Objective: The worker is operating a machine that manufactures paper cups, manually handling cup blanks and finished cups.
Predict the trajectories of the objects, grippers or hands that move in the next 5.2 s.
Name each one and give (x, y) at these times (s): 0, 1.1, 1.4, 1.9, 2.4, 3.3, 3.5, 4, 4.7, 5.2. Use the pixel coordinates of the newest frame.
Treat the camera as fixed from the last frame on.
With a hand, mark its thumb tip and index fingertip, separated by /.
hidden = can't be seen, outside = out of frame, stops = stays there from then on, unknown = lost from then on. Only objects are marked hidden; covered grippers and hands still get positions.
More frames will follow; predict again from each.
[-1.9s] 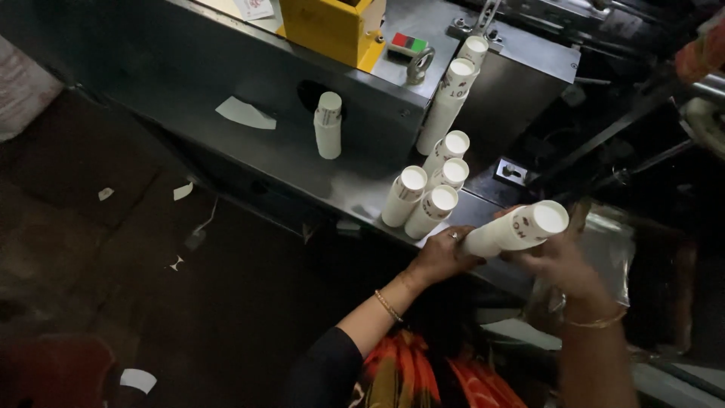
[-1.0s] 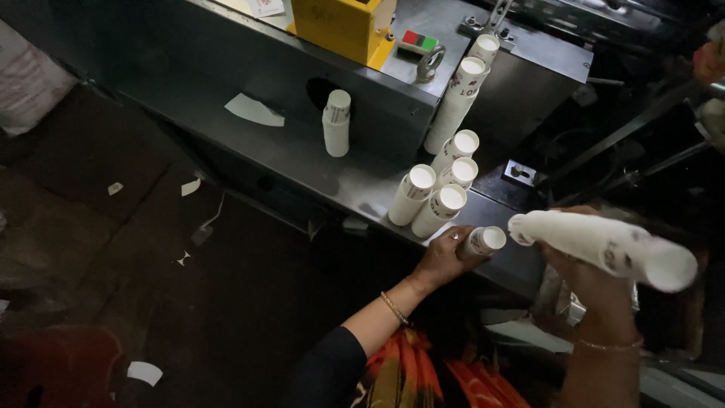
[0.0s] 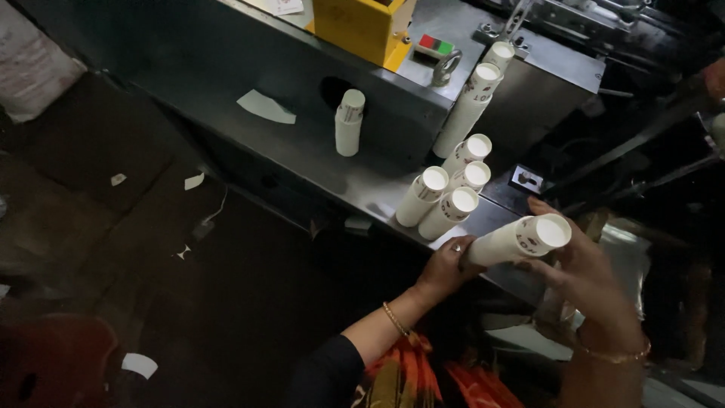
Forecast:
stack of white paper cups: (506, 243) (481, 234) (478, 234) (468, 241) stops
short stack of white paper cups: (543, 233) (522, 225) (520, 224) (526, 190) (511, 204) stops
printed white paper cup: hidden hidden hidden hidden hidden hidden hidden hidden (579, 315) (514, 285)
left hand: (484, 271)/(477, 238) (460, 252)/(472, 240) (467, 248)/(472, 243) (455, 266)/(463, 258) (419, 299)/(424, 297) (416, 300)/(419, 294) (416, 299)/(418, 292) (417, 297)/(418, 291) (492, 302)/(501, 305) (491, 279)/(497, 288)
right hand: (518, 263)/(524, 215) (499, 249)/(507, 213) (496, 247)/(507, 208) (515, 206)/(536, 185) (513, 253)/(522, 246) outside outside outside (618, 307)/(605, 297) (525, 313)/(526, 285)

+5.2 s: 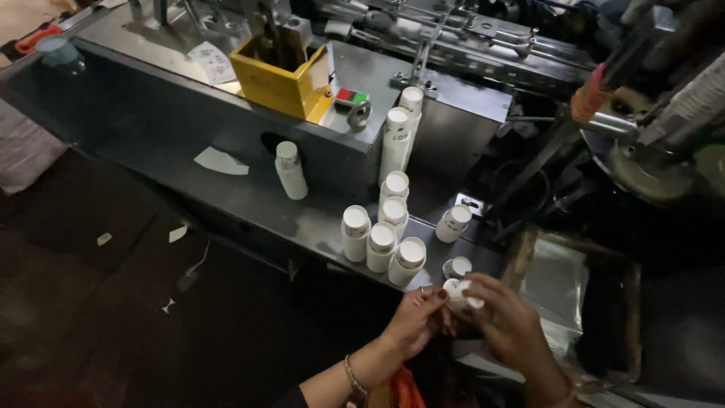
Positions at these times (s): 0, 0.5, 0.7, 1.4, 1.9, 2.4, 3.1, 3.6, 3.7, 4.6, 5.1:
printed white paper cup: (457, 269) (457, 269) (453, 271) hidden hidden (321, 113) stops
printed white paper cup: (460, 296) (461, 215) hidden hidden hidden hidden hidden hidden hidden hidden hidden
clear plastic sleeve: hidden hidden hidden hidden hidden hidden (539, 293) (474, 368) (467, 371) (376, 385) (410, 271)
left hand: (441, 293)/(448, 301) (397, 330)/(397, 331) (390, 336)/(386, 339) (393, 333)/(389, 335) (392, 335)/(388, 336) (393, 330)/(390, 329) (395, 329)/(395, 330) (464, 300)/(474, 296) (458, 308)/(463, 303) (412, 349)/(406, 349) (387, 261)/(391, 256)
right hand: (470, 321)/(467, 294) (461, 223)/(459, 209) (462, 264)/(461, 251) (332, 112)/(339, 106) (322, 109)/(335, 100) (478, 226)/(477, 213) (546, 287)/(550, 281) (523, 349)/(511, 346) (521, 360)/(509, 357) (420, 322)/(423, 322) (433, 243)/(429, 241)

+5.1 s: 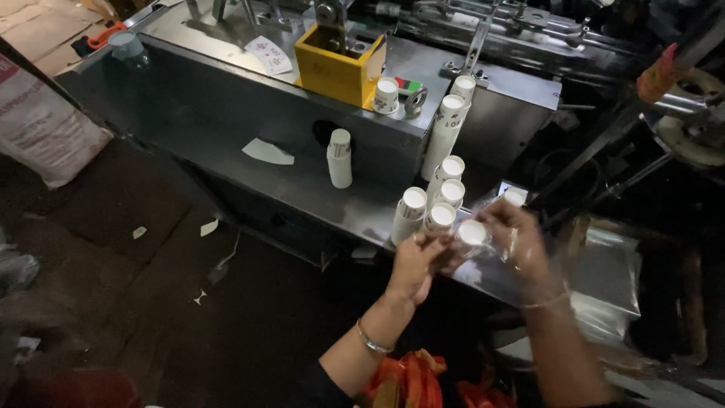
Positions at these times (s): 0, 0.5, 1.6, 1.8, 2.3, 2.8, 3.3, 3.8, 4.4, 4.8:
stack of white paper cups: (462, 245) (461, 336) outside outside outside outside outside outside stops
clear plastic sleeve: (485, 244) (462, 336) outside outside outside outside outside outside stops
left hand: (444, 242)/(447, 237) (445, 264)/(451, 258) outside outside outside outside outside outside outside outside
right hand: (488, 224)/(484, 222) (462, 279)/(458, 276) outside outside outside outside outside outside outside outside

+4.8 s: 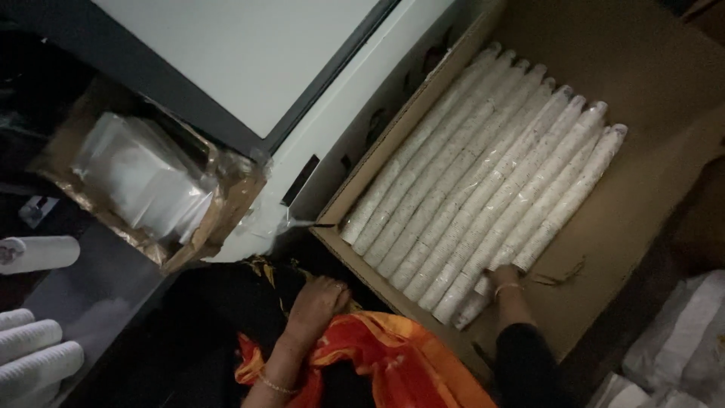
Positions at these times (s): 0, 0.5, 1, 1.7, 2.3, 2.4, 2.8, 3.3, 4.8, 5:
stack of white paper cups: (28, 340) (28, 340) (28, 340) (28, 340) (28, 340) (28, 340) (28, 340) (22, 316) outside outside
clear plastic sleeve: hidden hidden hidden (132, 225) (101, 300) (69, 343) outside outside outside outside
left hand: (348, 297)/(343, 299) (283, 340)/(287, 331) (156, 401)/(170, 388) (109, 244)/(105, 225) (68, 280)/(116, 268) (6, 335)/(83, 324) outside outside outside outside
right hand: (482, 266)/(491, 263) (348, 225)/(341, 224) (145, 216)/(140, 212) (143, 193)/(136, 188) (62, 299)/(84, 297) (36, 335)/(48, 334) outside outside outside/(4, 387) outside

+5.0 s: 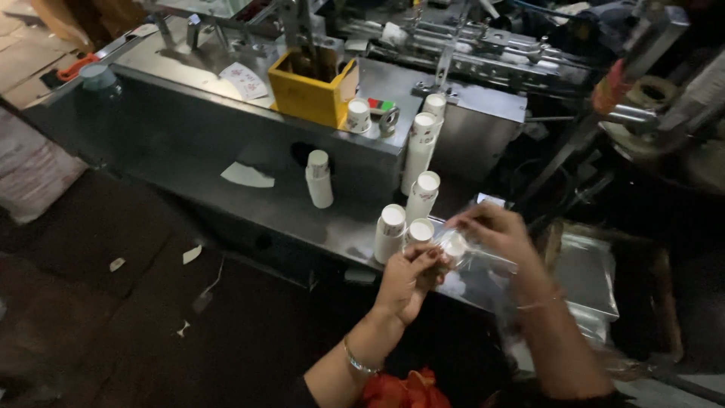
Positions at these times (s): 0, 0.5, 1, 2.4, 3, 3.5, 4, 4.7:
stack of white paper cups: (451, 248) (452, 340) (472, 384) outside outside outside hidden hidden
clear plastic sleeve: (470, 258) (452, 340) (472, 384) outside outside outside hidden hidden
left hand: (432, 254)/(435, 251) (440, 283)/(444, 278) (499, 364)/(500, 339) outside outside outside outside (433, 385)/(436, 387)
right hand: (467, 229)/(464, 228) (460, 281)/(457, 277) (519, 332)/(518, 326) outside outside outside outside (543, 300)/(545, 285)

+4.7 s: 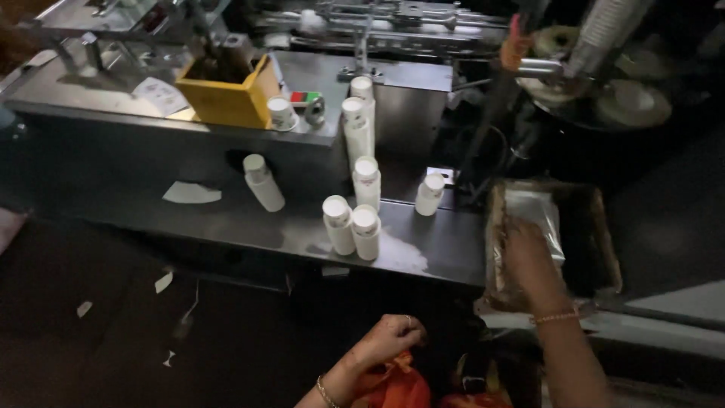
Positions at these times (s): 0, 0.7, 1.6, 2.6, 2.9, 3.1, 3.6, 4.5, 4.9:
stack of white paper cups: (367, 182) (367, 182) (397, 202) (398, 239) (398, 239) (398, 239) (407, 307) outside outside
clear plastic sleeve: (530, 227) (503, 268) (387, 333) (424, 341) (421, 335) (423, 263) (404, 309) outside outside
left hand: (424, 331)/(426, 333) (482, 245)/(488, 236) (378, 310)/(380, 310) (408, 312)/(406, 321) (415, 325)/(415, 320) (388, 266)/(394, 263) (386, 275)/(387, 272) (502, 395)/(500, 372) outside
right hand: (508, 235)/(508, 222) (523, 269)/(514, 266) (385, 226)/(389, 199) (427, 303)/(428, 309) (417, 285)/(421, 287) (421, 242)/(417, 244) (408, 254)/(406, 249) (519, 405)/(509, 392) outside

